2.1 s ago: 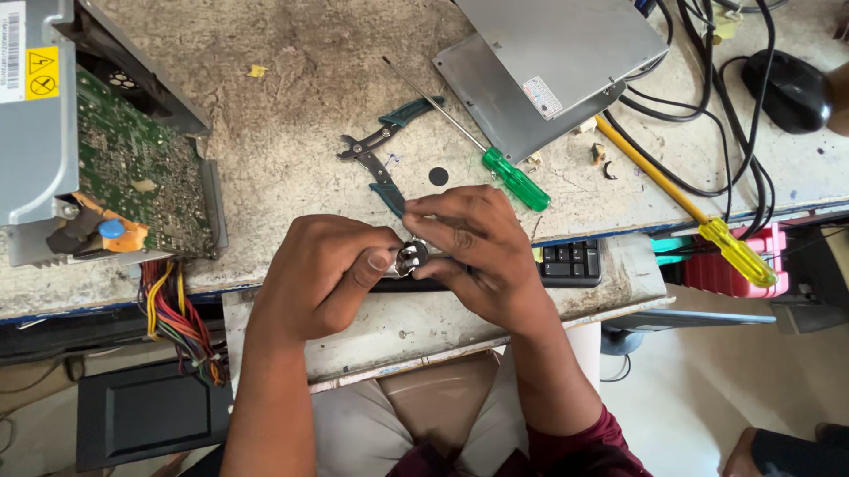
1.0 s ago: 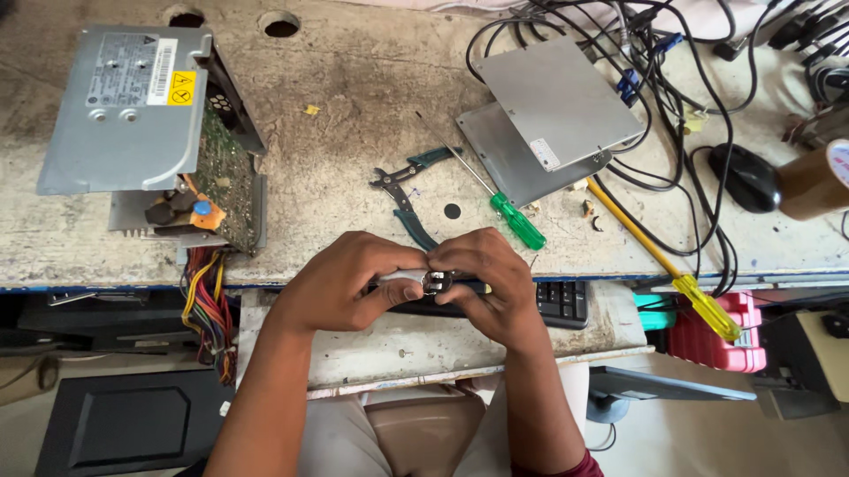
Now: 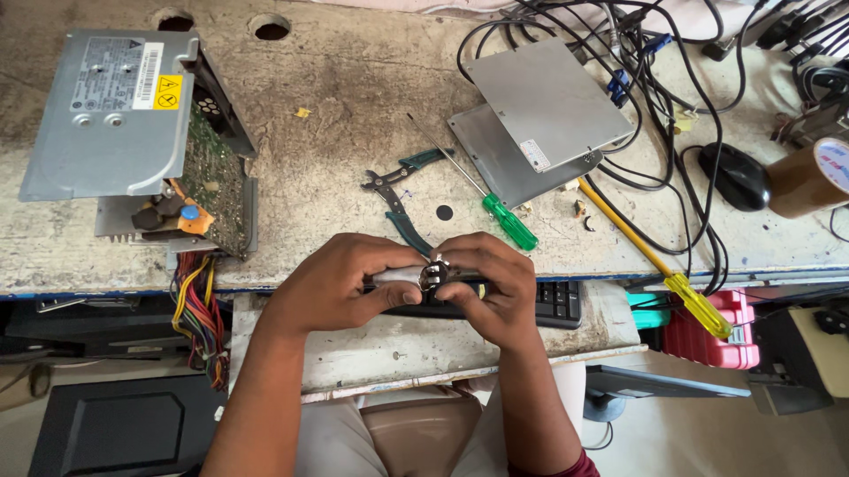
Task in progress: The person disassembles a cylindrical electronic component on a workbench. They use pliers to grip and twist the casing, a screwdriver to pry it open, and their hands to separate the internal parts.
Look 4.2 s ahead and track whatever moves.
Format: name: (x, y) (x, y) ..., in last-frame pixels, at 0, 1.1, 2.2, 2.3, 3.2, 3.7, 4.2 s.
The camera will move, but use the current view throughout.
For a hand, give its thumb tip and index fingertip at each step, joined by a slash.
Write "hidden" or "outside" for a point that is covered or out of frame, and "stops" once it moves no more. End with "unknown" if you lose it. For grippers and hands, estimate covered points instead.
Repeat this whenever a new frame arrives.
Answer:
silver cylindrical metal casing: (399, 276) (409, 269) (398, 278) (400, 275) (406, 261) (410, 253) (402, 251)
brown cylindrical core with black terminal cap: (432, 274) (431, 266) (430, 282) (433, 278) (438, 261) (439, 252) (440, 252)
left hand: (421, 303)/(420, 273) (419, 283)/(414, 272) (425, 300)/(401, 290) (425, 293)/(405, 285) (425, 288)/(429, 247) (433, 281)/(426, 240) (431, 276)/(424, 237)
right hand: (430, 292)/(440, 259) (431, 281)/(439, 243) (441, 277)/(445, 266) (449, 270)/(451, 256) (437, 277)/(454, 249) (451, 258)/(454, 242) (464, 249)/(466, 235)

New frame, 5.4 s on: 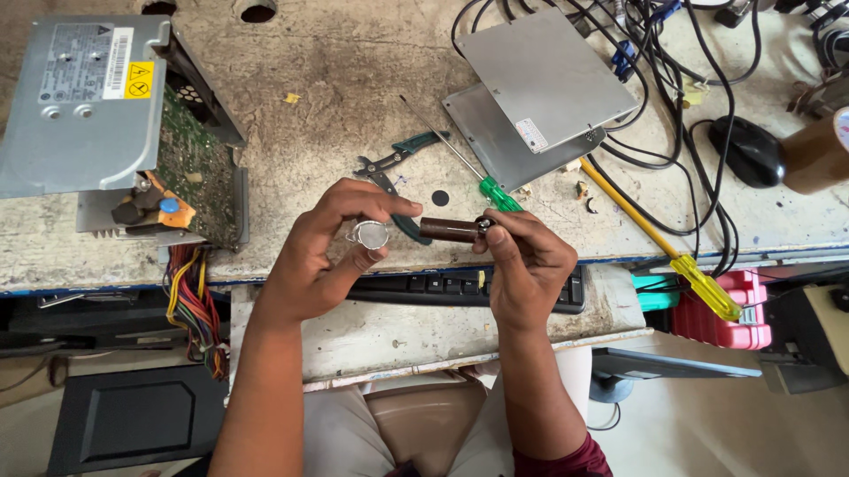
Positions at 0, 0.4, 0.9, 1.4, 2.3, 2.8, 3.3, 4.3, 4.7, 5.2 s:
silver cylindrical metal casing: (369, 233) (374, 241) (400, 267) (412, 274) (415, 274) (415, 271) (414, 270) (417, 278) (399, 251) (379, 226)
brown cylindrical core with black terminal cap: (452, 229) (451, 231) (445, 237) (439, 244) (447, 244) (443, 242) (440, 241) (439, 248) (447, 237) (478, 249)
left hand: (391, 250)/(386, 219) (396, 263)/(391, 227) (410, 287)/(411, 254) (404, 290)/(426, 260) (404, 293)/(426, 260) (403, 289)/(425, 252) (406, 290)/(424, 250) (398, 293)/(424, 263) (396, 270)/(408, 235) (391, 248)/(399, 201)
right hand: (492, 230)/(490, 215) (492, 231)/(490, 216) (486, 237)/(484, 223) (479, 242)/(479, 222) (460, 256)/(471, 227) (499, 240)/(483, 209) (532, 232)/(510, 194) (439, 282)/(464, 237) (447, 249)/(453, 223) (460, 249)/(470, 224)

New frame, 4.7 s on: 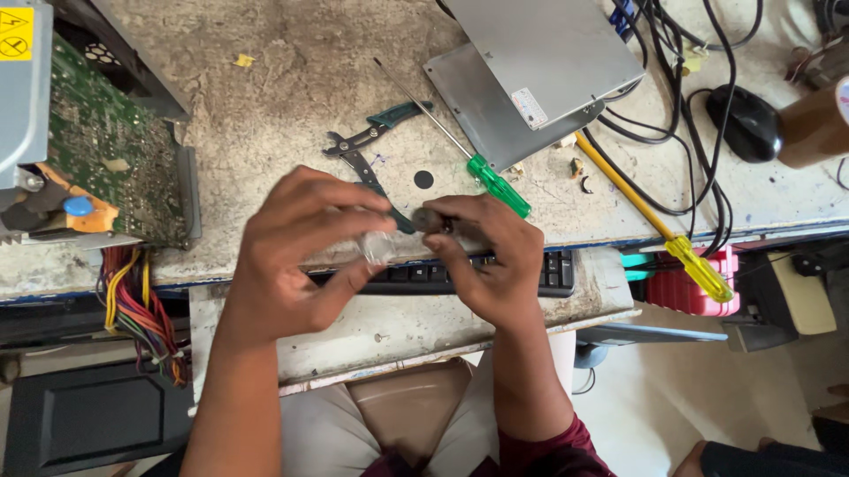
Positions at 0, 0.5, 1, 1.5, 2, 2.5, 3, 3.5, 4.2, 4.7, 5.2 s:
silver cylindrical metal casing: (375, 248) (351, 214) (339, 200) stops
brown cylindrical core with black terminal cap: (430, 221) (466, 234) (429, 216) (408, 228) (416, 231) (408, 246) (409, 239) (411, 238) (402, 235) (396, 226) (391, 221)
left hand: (373, 264)/(386, 225) (365, 235)/(372, 181) (384, 238)/(376, 182) (400, 255)/(394, 226) (389, 247)/(379, 231) (405, 268)/(391, 227) (402, 257)/(383, 234) (400, 255)/(383, 238) (388, 250)/(375, 225) (389, 241)/(378, 211) (393, 242)/(374, 202)
right hand: (430, 234)/(437, 206) (445, 234)/(457, 206) (439, 223)/(442, 194) (420, 231)/(428, 208) (427, 245)/(445, 213) (424, 252)/(448, 242) (423, 248)/(451, 217) (434, 243)/(451, 215) (435, 240)/(443, 207) stops

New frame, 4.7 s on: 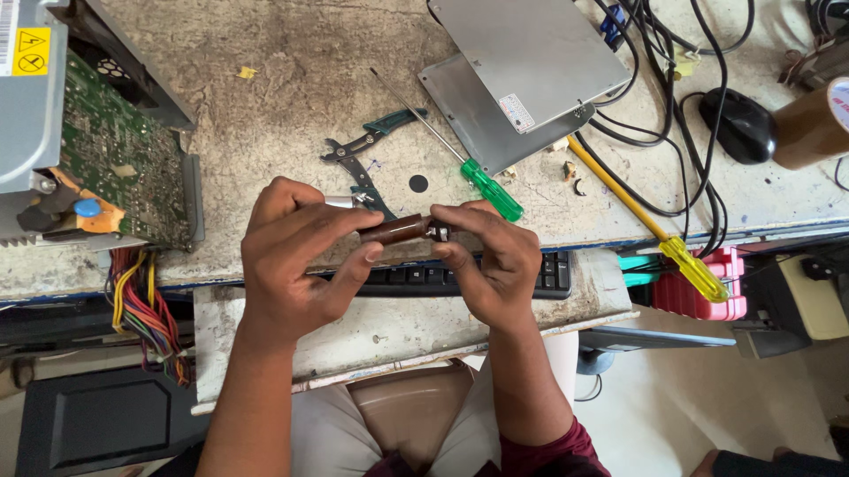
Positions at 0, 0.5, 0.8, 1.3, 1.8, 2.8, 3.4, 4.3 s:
brown cylindrical core with black terminal cap: (395, 229) (390, 224) (386, 222) (386, 216) (395, 226) (366, 211) (355, 214) (359, 209)
left hand: (387, 243)/(377, 214) (391, 244)/(373, 205) (382, 233)/(368, 200) (381, 223)/(369, 195) (375, 230)/(378, 203) (361, 226)/(347, 197) stops
right hand: (431, 246)/(443, 210) (429, 243)/(440, 211) (422, 244)/(432, 217) (427, 244)/(424, 230) (444, 244)/(438, 247) (485, 229)/(457, 194) (441, 217)/(452, 209) (467, 207)/(471, 203)

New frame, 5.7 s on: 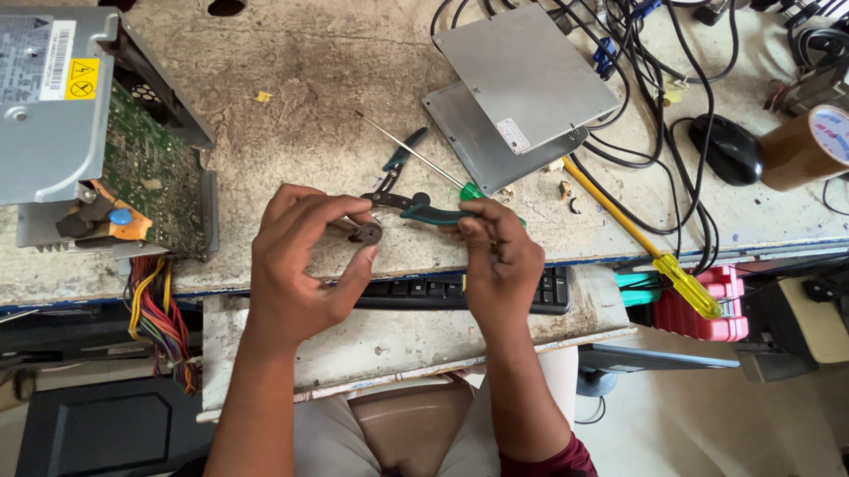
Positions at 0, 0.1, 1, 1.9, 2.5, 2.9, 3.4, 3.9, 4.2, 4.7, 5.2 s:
brown cylindrical core with black terminal cap: (366, 233) (370, 233) (370, 241) (372, 241) (367, 238) (351, 236) (369, 252) (343, 247) (350, 245) (335, 255) (394, 272)
teal-handled pliers: (390, 195) (393, 193) (415, 198) (417, 199) (400, 214) (386, 217) (389, 242) (372, 243) (351, 253) (470, 225) (462, 238)
left hand: (370, 248)/(367, 206) (371, 248)/(371, 210) (381, 255)/(370, 228) (377, 258)/(372, 227) (382, 255)/(361, 204) (387, 256)/(364, 192) (364, 259)/(368, 225) (369, 266)/(357, 245) (369, 263)/(359, 242) (378, 268)/(362, 204) (366, 281)/(361, 202)
right hand: (464, 216)/(465, 204) (476, 217)/(475, 201) (521, 218)/(518, 202) (525, 217)/(522, 202) (510, 225)/(510, 212) (496, 235)/(499, 225) (472, 316)/(489, 210) (526, 347)/(359, 153) (462, 439)/(235, 169) (612, 305)/(503, 71) (570, 303)/(522, 108)

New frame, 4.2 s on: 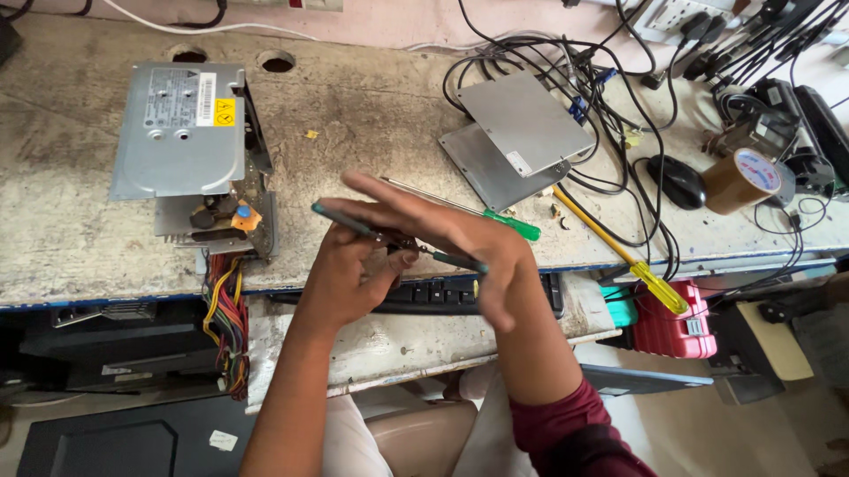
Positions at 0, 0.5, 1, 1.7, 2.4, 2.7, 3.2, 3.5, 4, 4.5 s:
brown cylindrical core with black terminal cap: (401, 244) (396, 245) (440, 257) stops
teal-handled pliers: (409, 244) (500, 216) (492, 230) (468, 245) (468, 242) (469, 241) (465, 240) (467, 239) (474, 232) (482, 246)
left hand: (415, 257)/(405, 244) (426, 257)/(415, 209) (418, 266)/(420, 204) (425, 271)/(422, 251) stops
right hand: (520, 320)/(351, 173) (599, 244)/(515, 118) (573, 253)/(527, 142) (524, 274)/(476, 151) (535, 254)/(474, 170) (533, 234)/(473, 178) (547, 247)/(450, 150) (536, 228)/(467, 162) (577, 222)/(513, 158) (572, 282)/(520, 177)

